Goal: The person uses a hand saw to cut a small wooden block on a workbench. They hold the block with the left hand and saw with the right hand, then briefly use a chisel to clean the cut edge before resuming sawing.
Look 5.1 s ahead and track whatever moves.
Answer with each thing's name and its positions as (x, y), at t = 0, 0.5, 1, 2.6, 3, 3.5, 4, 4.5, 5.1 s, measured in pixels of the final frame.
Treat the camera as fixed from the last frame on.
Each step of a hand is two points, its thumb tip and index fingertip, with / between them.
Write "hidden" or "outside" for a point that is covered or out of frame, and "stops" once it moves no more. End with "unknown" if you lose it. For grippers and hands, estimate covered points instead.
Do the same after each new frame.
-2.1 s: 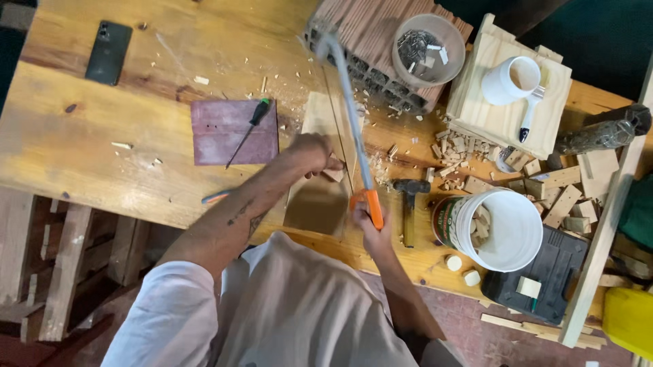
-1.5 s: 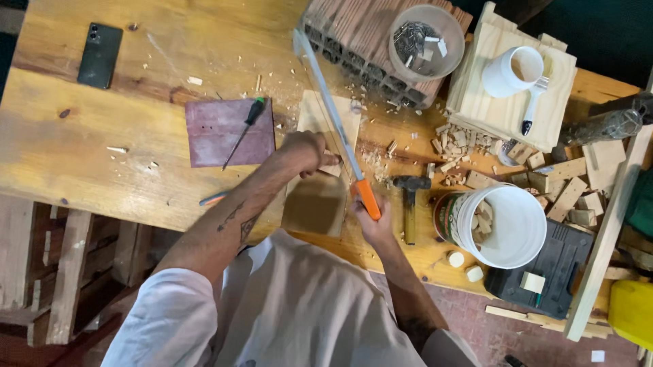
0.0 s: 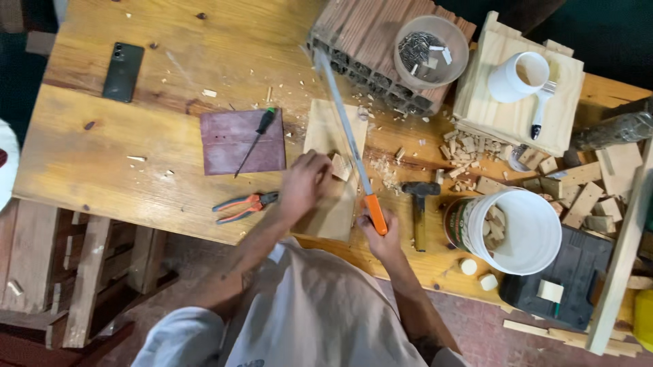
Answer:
left hand: (334, 172)/(327, 171) (348, 179)/(342, 176) (350, 183)/(347, 175) (344, 177)/(344, 172) (345, 180)/(346, 177) (333, 179)/(316, 150) (356, 200)/(331, 159) (354, 217)/(330, 172) (351, 180)/(350, 176)

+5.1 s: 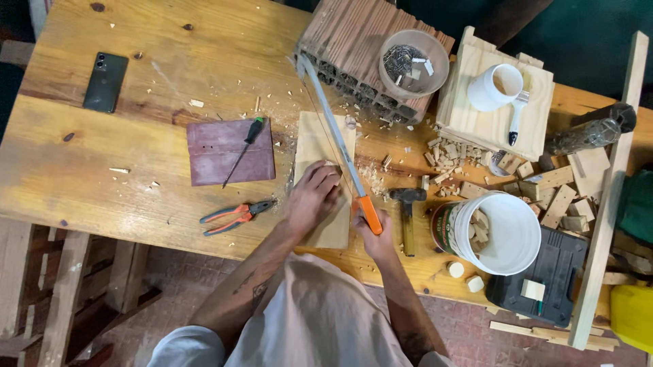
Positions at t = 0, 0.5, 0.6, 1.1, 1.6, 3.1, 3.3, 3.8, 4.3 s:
hacksaw with orange handle: (340, 143) (343, 159) (351, 168) (359, 185) (350, 167) (345, 144) (362, 172) (356, 164) (343, 150)
right hand: (352, 219)/(359, 228) (362, 237)/(368, 243) (366, 247)/(373, 252) (372, 261)/(370, 262) (369, 240)/(372, 250) (373, 216)/(376, 217) (385, 241)/(384, 251) (376, 231)/(378, 241) (368, 223)/(377, 222)

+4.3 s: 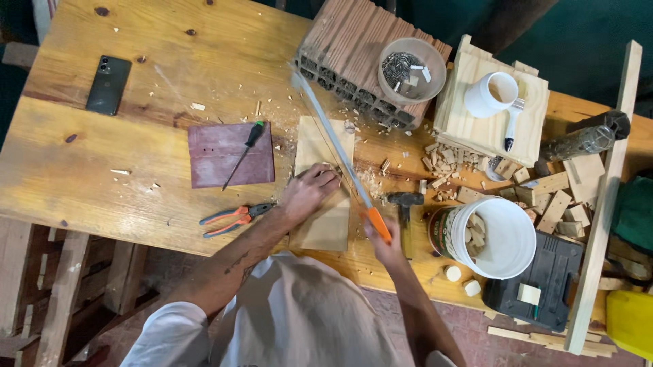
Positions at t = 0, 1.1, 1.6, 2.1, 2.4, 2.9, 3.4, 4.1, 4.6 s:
hacksaw with orange handle: (341, 154) (329, 130) (329, 133) (366, 190) (365, 188) (361, 170) (326, 125) (342, 130) (364, 188)
right hand: (366, 227)/(374, 225) (358, 199)/(366, 211) (357, 208)/(359, 211) (388, 267)/(393, 274) (395, 256)/(399, 264) (392, 235)/(394, 249) (352, 194)/(359, 203) (365, 210)/(369, 215) (388, 259)/(391, 262)

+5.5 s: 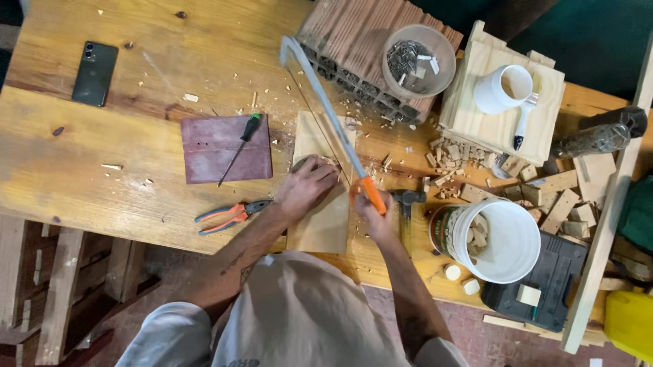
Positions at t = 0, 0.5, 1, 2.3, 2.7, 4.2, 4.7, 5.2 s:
hacksaw with orange handle: (335, 124) (371, 195) (347, 167) (369, 200) (371, 177) (376, 202) (376, 198) (358, 156)
small wooden block: (331, 166) (333, 166) (326, 164) (326, 161) (324, 158) stops
right hand: (354, 201)/(360, 212) (393, 268)/(399, 277) (377, 232)/(382, 237) (396, 273)/(400, 278) (405, 255)/(405, 260) (400, 287)/(405, 293) (414, 265)/(419, 271) (394, 221)/(401, 234)

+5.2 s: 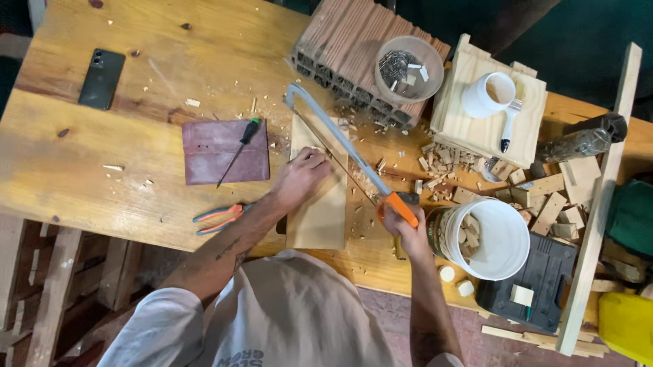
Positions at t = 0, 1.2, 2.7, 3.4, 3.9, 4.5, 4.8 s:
hacksaw with orange handle: (353, 154) (344, 142) (409, 129) (348, 171) (348, 168) (339, 164) (340, 165)
small wooden block: (319, 154) (328, 165) (326, 183) (322, 189) (323, 181) (322, 174) (321, 173)
left hand: (329, 170)/(323, 175) (335, 259)/(339, 237) (323, 194)/(330, 178) (322, 183)/(314, 176) (327, 196)/(324, 176) (328, 192)/(324, 176) (327, 187)/(321, 180)
right hand: (388, 216)/(395, 229) (361, 218)/(364, 224) (395, 257)/(389, 263) (363, 254)/(368, 261) (361, 249)/(365, 258) (355, 241)/(359, 249) (357, 241)/(362, 250)

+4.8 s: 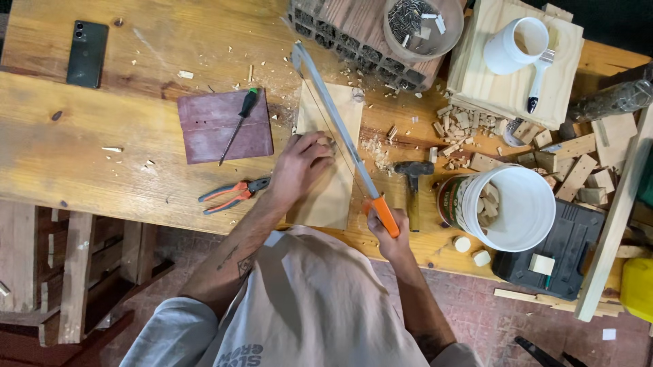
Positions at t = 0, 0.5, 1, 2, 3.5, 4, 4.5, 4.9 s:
hacksaw with orange handle: (345, 137) (347, 137) (353, 123) (345, 137) (351, 136) (352, 133) (354, 128) (352, 137)
right hand: (366, 218)/(372, 227) (370, 219)/(377, 229) (370, 207)/(375, 221) (366, 218)/(373, 227) (377, 214)/(385, 215) (369, 216)/(370, 219) (375, 211)/(378, 222) (373, 218)/(377, 225)

